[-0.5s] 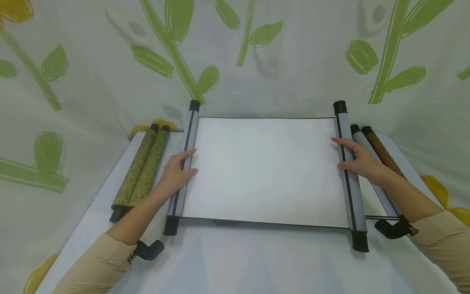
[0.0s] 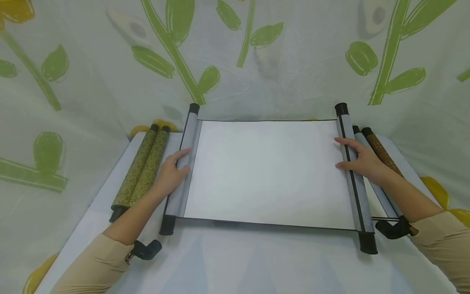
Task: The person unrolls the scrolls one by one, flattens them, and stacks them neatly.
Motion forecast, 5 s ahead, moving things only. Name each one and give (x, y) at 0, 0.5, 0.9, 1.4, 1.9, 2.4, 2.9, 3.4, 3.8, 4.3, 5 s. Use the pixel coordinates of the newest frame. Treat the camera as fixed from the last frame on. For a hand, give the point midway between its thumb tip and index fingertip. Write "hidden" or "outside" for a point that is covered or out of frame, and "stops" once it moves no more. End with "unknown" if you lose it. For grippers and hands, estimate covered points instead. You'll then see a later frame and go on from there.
gray scroll with black end caps: (268, 171) (270, 169) (271, 169) (271, 167) (278, 166) (284, 167) (288, 172) stops
left hand: (187, 158) (187, 158) (187, 158) (188, 156) (195, 155) (205, 156) (208, 155) (209, 161) (205, 159) (195, 150) (174, 151)
right hand: (336, 152) (340, 149) (342, 150) (350, 147) (356, 145) (359, 146) (359, 151) (356, 157) (351, 149) (333, 145) (307, 145)

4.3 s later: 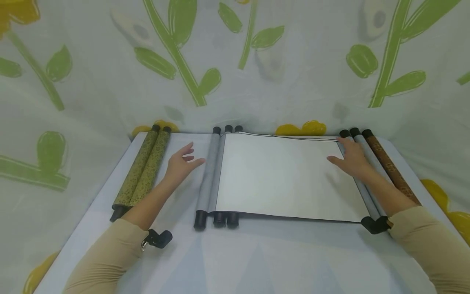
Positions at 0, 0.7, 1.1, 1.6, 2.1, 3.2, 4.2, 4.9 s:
left hand: (196, 151) (175, 152) (160, 154) (141, 158) (136, 167) (139, 173) (140, 174) (149, 173)
right hand: (333, 147) (307, 146) (286, 148) (257, 150) (239, 151) (199, 148) (160, 164) (156, 169)

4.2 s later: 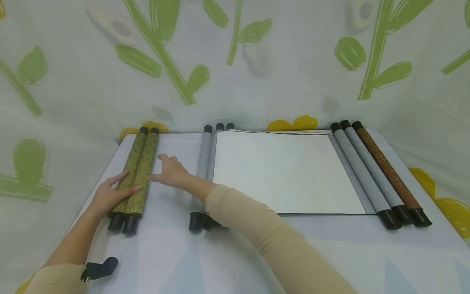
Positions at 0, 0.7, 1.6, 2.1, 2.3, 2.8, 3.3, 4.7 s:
green-gold patterned scroll: (138, 175) (142, 174) (154, 174) (164, 171) (170, 169) (189, 167) (203, 168) (229, 165)
left hand: (129, 178) (139, 177) (146, 177) (158, 175) (164, 173) (184, 171) (195, 168) (220, 161)
right hand: (150, 167) (146, 172) (149, 165) (157, 159) (161, 157) (185, 155) (205, 153) (235, 150)

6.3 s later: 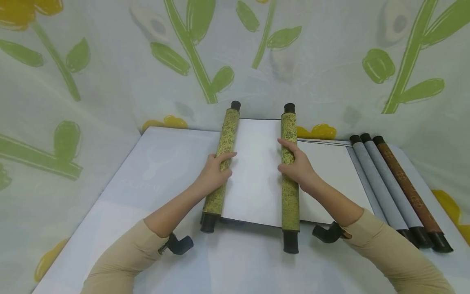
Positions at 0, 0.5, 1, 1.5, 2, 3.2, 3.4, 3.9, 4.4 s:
green-gold patterned scroll: (257, 171) (259, 173) (259, 175) (262, 174) (263, 174) stops
left hand: (231, 162) (229, 166) (227, 162) (226, 165) (223, 163) (216, 164) stops
right hand: (279, 153) (282, 158) (290, 157) (289, 156) (298, 156) (308, 156) (308, 156) (311, 155) (316, 154)

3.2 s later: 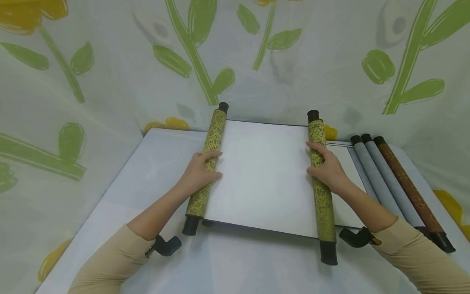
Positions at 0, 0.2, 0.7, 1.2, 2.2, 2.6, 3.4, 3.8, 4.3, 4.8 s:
left hand: (218, 165) (215, 164) (213, 162) (214, 163) (210, 164) (205, 162) (204, 159) (198, 157) (199, 160) (192, 156)
right hand: (309, 156) (309, 156) (312, 155) (317, 155) (323, 157) (323, 156) (329, 157) (335, 156) (334, 157) (338, 155)

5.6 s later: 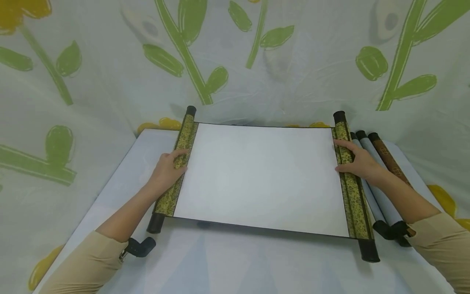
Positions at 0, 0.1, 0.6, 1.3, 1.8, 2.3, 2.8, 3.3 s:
green-gold patterned scroll: (263, 177) (262, 176) (262, 177) (264, 176) (275, 172) (280, 172) (281, 175) (278, 176)
left hand: (184, 159) (183, 158) (180, 159) (184, 158) (196, 155) (205, 156) stops
right hand: (335, 153) (336, 153) (338, 154) (341, 153) (348, 151) (351, 150) (351, 157) unknown

